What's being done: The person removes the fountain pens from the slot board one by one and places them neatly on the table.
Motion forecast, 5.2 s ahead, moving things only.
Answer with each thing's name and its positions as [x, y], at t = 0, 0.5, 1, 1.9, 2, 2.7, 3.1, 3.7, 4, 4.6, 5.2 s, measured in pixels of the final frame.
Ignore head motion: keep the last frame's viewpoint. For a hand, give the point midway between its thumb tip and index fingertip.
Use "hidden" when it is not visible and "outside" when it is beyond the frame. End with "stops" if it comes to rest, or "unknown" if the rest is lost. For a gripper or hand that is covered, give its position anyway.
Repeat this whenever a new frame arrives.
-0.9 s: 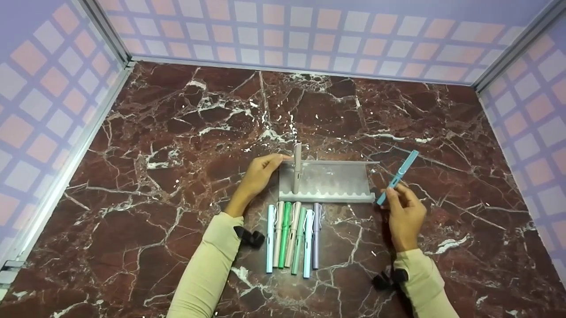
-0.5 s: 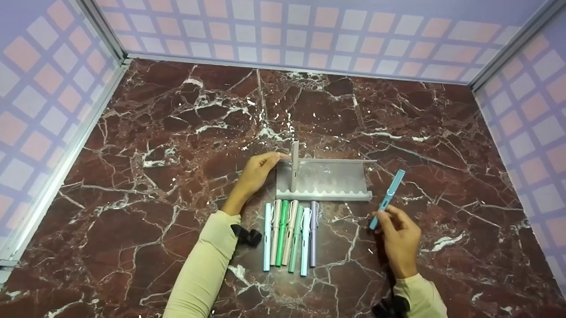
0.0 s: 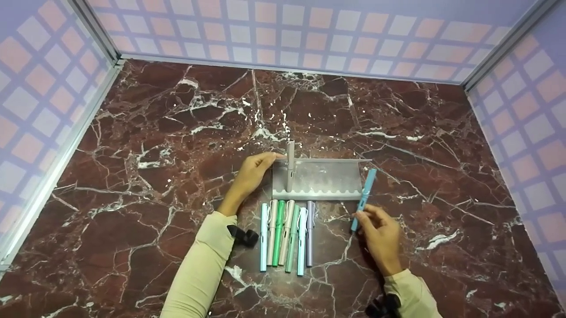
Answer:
blue fountain pen: [363, 201] [322, 197] [321, 220] [319, 234] stops
pale beige fountain pen: [290, 166] [290, 166] [290, 166] [290, 166] [290, 166] [290, 166] [291, 166] [304, 166] [314, 166] [337, 168] [375, 167]
right hand: [354, 206] [317, 206] [316, 228] [316, 243] [317, 243] [301, 183] [283, 177] [295, 176] [304, 174] [328, 173] [359, 172]

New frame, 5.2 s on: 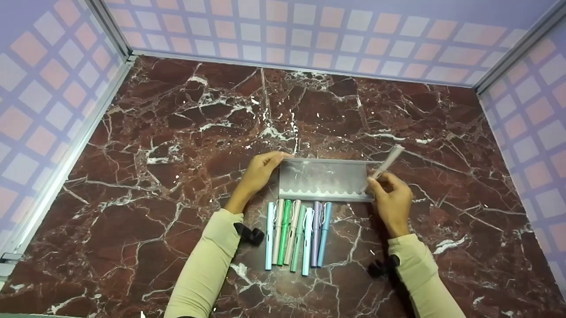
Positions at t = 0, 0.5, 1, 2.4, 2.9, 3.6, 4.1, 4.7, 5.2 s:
pale beige fountain pen: [383, 169] [396, 174] [393, 195] [339, 221] [336, 235] [334, 234] [332, 233] [333, 233] [337, 234]
right hand: [367, 174] [379, 178] [380, 199] [330, 226] [327, 239] [327, 237] [328, 234] [332, 226] [333, 225]

